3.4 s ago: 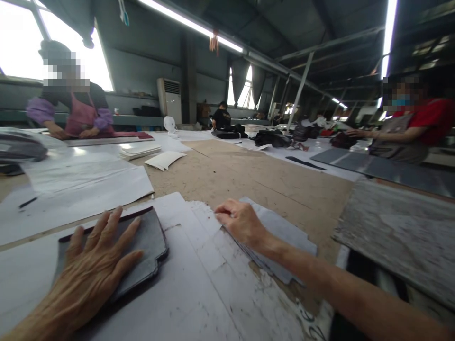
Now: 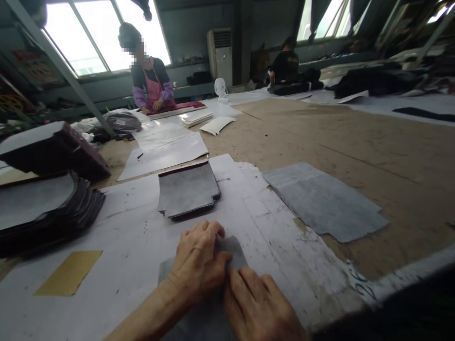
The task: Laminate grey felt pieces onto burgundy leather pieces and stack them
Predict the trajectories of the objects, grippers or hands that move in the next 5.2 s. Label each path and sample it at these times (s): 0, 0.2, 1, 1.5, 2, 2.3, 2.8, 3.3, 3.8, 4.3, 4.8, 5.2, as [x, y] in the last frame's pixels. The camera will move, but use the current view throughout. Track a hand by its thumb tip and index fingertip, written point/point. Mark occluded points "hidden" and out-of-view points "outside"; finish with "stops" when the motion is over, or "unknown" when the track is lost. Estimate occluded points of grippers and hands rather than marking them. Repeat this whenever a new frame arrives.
grey felt-backed burgundy leather piece: [205, 301] [204, 295] [214, 283] [213, 286] [215, 291] [213, 295] [207, 296] [198, 302] [194, 301] [185, 301] [180, 299] [179, 297]
left hand: [222, 250]/[224, 240] [223, 247]/[227, 242] [227, 248]/[237, 241] [228, 250]/[238, 244] [211, 249]/[226, 242] [200, 257]/[216, 246] [204, 258]/[216, 249] [204, 258]/[216, 249] [181, 256]/[200, 250] [182, 261]/[198, 254] [168, 260]/[185, 259] [167, 270]/[184, 264]
right hand: [240, 298]/[224, 283] [242, 292]/[226, 283] [261, 259]/[239, 244] [261, 252]/[240, 240] [256, 257]/[238, 247] [253, 259]/[234, 251] [256, 245]/[239, 244] [230, 251]/[216, 250] [234, 258]/[217, 247] [219, 257]/[210, 246] [205, 263]/[195, 256] [196, 264]/[188, 257]

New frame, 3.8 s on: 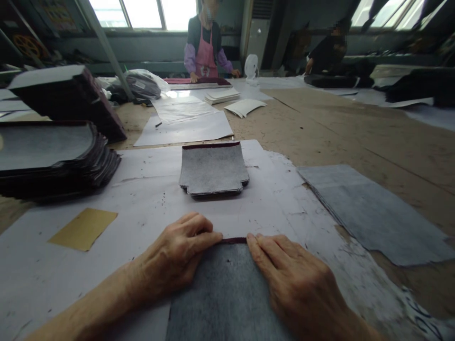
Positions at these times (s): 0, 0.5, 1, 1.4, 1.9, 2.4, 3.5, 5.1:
grey felt-backed burgundy leather piece: [231, 298] [224, 297] [222, 295] [222, 291] [220, 289] [222, 288] [224, 284] [225, 218]
left hand: [207, 240]/[230, 238] [208, 245]/[224, 242] [192, 241]/[211, 244] [190, 251]/[208, 248] [173, 241]/[189, 249] [174, 251]/[188, 252] [175, 290]/[190, 269] [175, 188]/[172, 204]
right hand: [274, 257]/[248, 239] [257, 252]/[240, 236] [238, 254]/[221, 243] [230, 254]/[213, 242] [217, 253]/[207, 249] [210, 251]/[198, 250] [209, 248]/[177, 241] [275, 188]/[284, 196]

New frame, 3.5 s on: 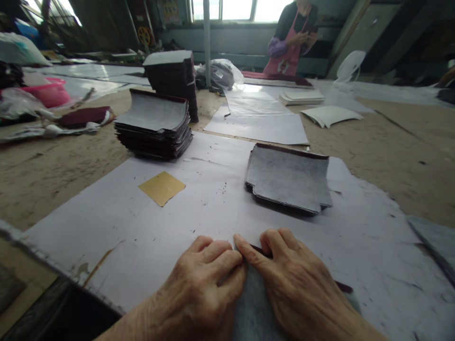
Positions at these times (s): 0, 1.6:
grey felt-backed burgundy leather piece: [284, 314] [331, 252]
left hand: [235, 289]/[249, 276] [272, 191]/[254, 203]
right hand: [270, 263]/[239, 239] outside

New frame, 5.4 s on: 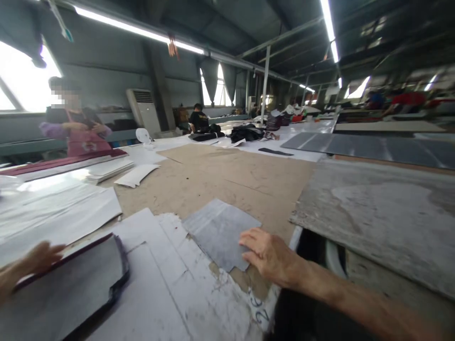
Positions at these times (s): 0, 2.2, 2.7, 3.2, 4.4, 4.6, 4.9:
grey felt-backed burgundy leather piece: [222, 232] hidden hidden outside outside outside outside

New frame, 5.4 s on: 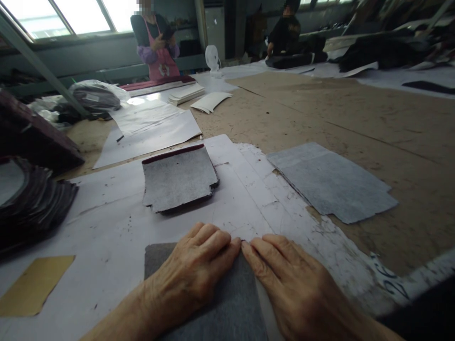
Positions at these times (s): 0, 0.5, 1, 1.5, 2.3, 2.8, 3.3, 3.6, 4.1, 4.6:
grey felt-backed burgundy leather piece: [210, 301] [207, 310] [200, 309] [192, 312] [190, 313] [178, 310] [181, 308] [177, 305] [172, 298] [173, 295]
left hand: [229, 256]/[244, 245] [196, 256]/[221, 247] [199, 255]/[218, 249] [199, 257]/[216, 251] [165, 258]/[192, 251] [151, 262]/[172, 250] [152, 260]/[172, 251] [144, 256]/[164, 248] [138, 280]/[148, 281] [140, 281]/[146, 282]
right hand: [273, 269]/[242, 249] [268, 269]/[241, 251] [259, 262]/[235, 258] [231, 257]/[216, 257] [230, 268]/[204, 252] [220, 262]/[184, 245] [238, 253]/[215, 248] [180, 252]/[170, 256] [185, 250]/[158, 246] [184, 251]/[154, 247]

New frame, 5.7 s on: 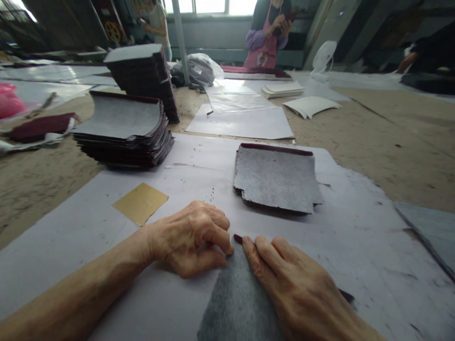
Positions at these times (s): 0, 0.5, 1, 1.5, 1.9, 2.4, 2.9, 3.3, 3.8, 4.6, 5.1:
grey felt-backed burgundy leather piece: [263, 308] [261, 306] [257, 259] [326, 250] [275, 182] [268, 184] [283, 183] stops
left hand: [228, 256]/[227, 263] [246, 238]/[254, 227] [239, 222]/[229, 232] [262, 172]/[241, 188] [252, 140]/[245, 150] [262, 151]/[265, 142] [298, 185]/[302, 152] outside outside outside unknown
right hand: [273, 267]/[244, 244] [278, 259]/[273, 264] [298, 255]/[294, 265] [433, 204]/[450, 224] [312, 150]/[314, 156] [306, 155]/[308, 153] outside outside outside unknown

